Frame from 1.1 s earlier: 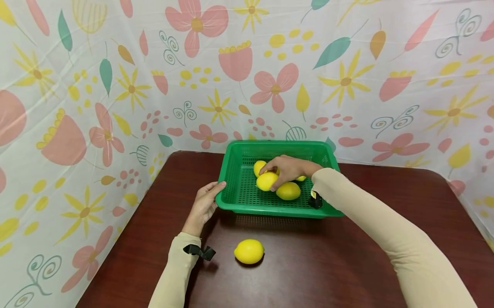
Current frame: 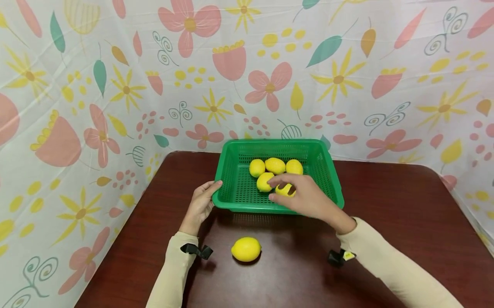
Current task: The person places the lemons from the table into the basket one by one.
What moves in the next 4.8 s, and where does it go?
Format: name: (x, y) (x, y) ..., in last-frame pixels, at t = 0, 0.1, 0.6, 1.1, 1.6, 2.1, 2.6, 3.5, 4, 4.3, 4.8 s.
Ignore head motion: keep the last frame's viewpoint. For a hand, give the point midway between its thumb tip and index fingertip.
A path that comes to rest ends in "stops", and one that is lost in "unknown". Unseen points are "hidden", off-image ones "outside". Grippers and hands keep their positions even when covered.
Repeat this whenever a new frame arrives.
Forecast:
yellow lemon: (246, 249) (246, 249) (246, 249) (246, 249) (247, 249) (246, 251) (246, 251) (251, 222) (247, 191) (245, 180) (243, 176)
right hand: (275, 192) (274, 201) (257, 248) (252, 254) (250, 252) (250, 254) (251, 254) (256, 223) (252, 191) (250, 179) (249, 175)

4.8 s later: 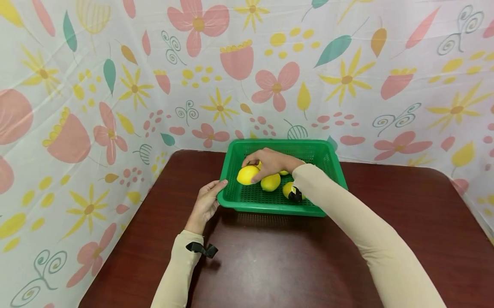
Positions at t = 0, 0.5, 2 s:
yellow lemon: (249, 175) (248, 178) (247, 189)
right hand: (254, 175) (253, 179) (327, 188)

